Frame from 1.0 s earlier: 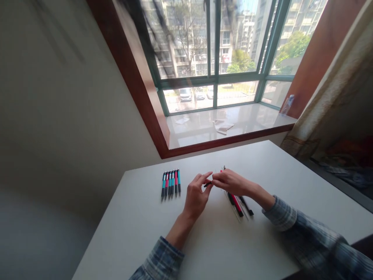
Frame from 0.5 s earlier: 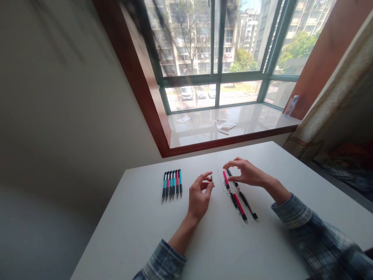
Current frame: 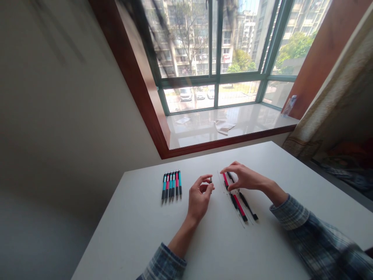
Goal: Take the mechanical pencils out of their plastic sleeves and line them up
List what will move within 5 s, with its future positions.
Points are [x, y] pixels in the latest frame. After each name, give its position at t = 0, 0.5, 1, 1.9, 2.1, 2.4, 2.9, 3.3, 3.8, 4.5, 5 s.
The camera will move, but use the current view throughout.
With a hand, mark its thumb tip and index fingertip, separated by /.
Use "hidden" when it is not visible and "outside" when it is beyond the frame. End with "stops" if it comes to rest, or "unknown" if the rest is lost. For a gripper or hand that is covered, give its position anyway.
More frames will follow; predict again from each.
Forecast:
red pencil barrel: [226, 180] [216, 181] [210, 177] [211, 179] [214, 181] [214, 182] [209, 179] [206, 177] [212, 180] [215, 181] [224, 182]
black pencil grip section: [209, 182] hidden hidden [204, 190] [205, 191] [206, 191] [202, 188] [200, 187] [204, 191] [206, 190] [211, 190]
thin refill tube: [221, 184] [221, 184] [221, 184] [221, 184] [221, 184] [221, 184] hidden hidden hidden [220, 167] [229, 174]
left hand: [214, 184]/[213, 177] [205, 181]/[208, 180] [214, 179]/[216, 179] [215, 181]/[216, 178] [217, 184]/[218, 180] [218, 184]/[220, 181] [214, 180]/[215, 178] [211, 178]/[211, 176] [216, 183]/[217, 180] [221, 185]/[219, 179] [227, 188]/[209, 166]
right hand: [228, 192]/[220, 173] [220, 190]/[213, 172] [219, 181]/[217, 176] [222, 175]/[221, 175] [221, 172]/[220, 171] [218, 178]/[217, 177] [222, 183]/[221, 185] [217, 182]/[218, 186] [228, 160]/[225, 156] [218, 174]/[216, 178] [212, 189]/[211, 186]

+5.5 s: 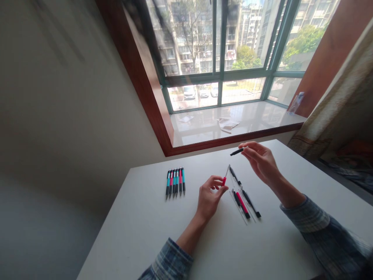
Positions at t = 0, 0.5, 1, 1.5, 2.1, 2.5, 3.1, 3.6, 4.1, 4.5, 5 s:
black pencil grip section: [236, 152] [235, 158] [226, 170] [227, 171] [227, 170] [228, 171] [228, 174] stops
right hand: [242, 151]/[241, 149] [240, 153]/[238, 150] [230, 165]/[228, 163] [229, 168]/[228, 167] [231, 166]/[226, 166] [230, 167]/[228, 168] [229, 170]/[229, 170] [230, 171]/[228, 169] [229, 171]/[229, 169] stops

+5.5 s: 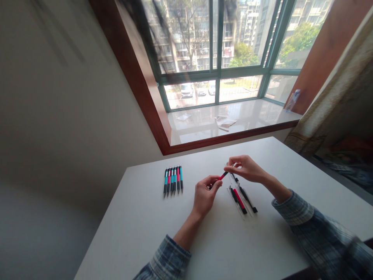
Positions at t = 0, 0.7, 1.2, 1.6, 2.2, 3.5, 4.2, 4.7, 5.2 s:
red pencil barrel: [221, 178] [219, 177] [211, 176] [201, 175] [181, 177] [185, 173] stops
black pencil grip section: [225, 173] [224, 173] [222, 175] [213, 183] [184, 187] hidden [186, 184] stops
left hand: [222, 180]/[223, 179] [222, 179]/[223, 180] [216, 178]/[214, 176] [187, 174]/[183, 165] [156, 168]/[158, 166] [202, 181]/[206, 181] [231, 168]/[229, 160] [232, 169]/[230, 162] [231, 169]/[232, 162]
right hand: [225, 170]/[228, 172] [220, 169]/[232, 173] [221, 182]/[217, 177] [210, 185]/[204, 182] [185, 188]/[178, 187] [228, 161]/[227, 162] [235, 149]/[233, 152] stops

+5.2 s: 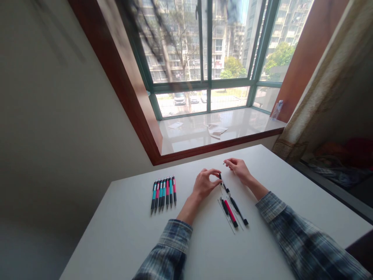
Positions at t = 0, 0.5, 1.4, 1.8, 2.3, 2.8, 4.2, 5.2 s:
black pencil grip section: [220, 178] [205, 175] [203, 186] [203, 187] [204, 188] [206, 190] [202, 184] [208, 188]
white pencil barrel: [226, 188] [226, 188] hidden hidden hidden hidden [225, 186] [212, 187]
left hand: [222, 181]/[222, 174] [207, 178]/[207, 174] [204, 189]/[204, 186] [205, 189]/[205, 187] [207, 190]/[207, 188] [209, 191]/[209, 189] [204, 189]/[203, 184] [213, 193]/[210, 187]
right hand: [225, 161]/[224, 163] [220, 166]/[217, 166] [209, 182]/[207, 182] [208, 182]/[209, 186] [210, 185]/[211, 188] [210, 186]/[214, 190] [226, 191]/[218, 178] [210, 189]/[208, 173]

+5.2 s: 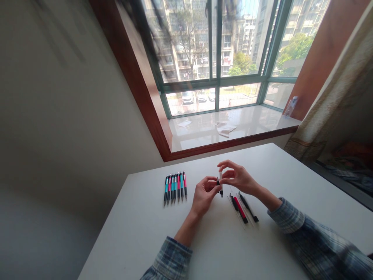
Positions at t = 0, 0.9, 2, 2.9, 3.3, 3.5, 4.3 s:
thin refill tube: hidden [227, 183] [227, 183] [227, 178] [225, 177] [225, 182] [227, 165]
right hand: [220, 183]/[218, 168] [234, 180]/[233, 182] [224, 177]/[221, 176] [228, 178]/[233, 180] [232, 182]/[231, 184] [234, 182]/[233, 184] [227, 169]/[226, 167]

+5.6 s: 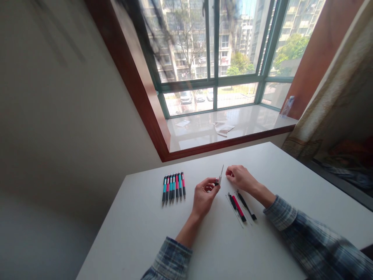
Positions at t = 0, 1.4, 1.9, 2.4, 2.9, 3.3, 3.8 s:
black pencil grip section: [216, 184] [217, 186] [217, 186] [217, 184] [218, 185] [234, 156] [230, 162]
left hand: [221, 185]/[220, 182] [221, 189]/[221, 185] [222, 188]/[221, 185] [223, 187]/[219, 175] [224, 186]/[218, 173] [221, 189]/[221, 185] [221, 189]/[222, 186]
right hand: [228, 175]/[228, 178] [230, 163]/[230, 157] [226, 169]/[225, 162] [221, 178]/[217, 168] [217, 181]/[215, 173] [240, 153]/[241, 145] [234, 158]/[234, 149]

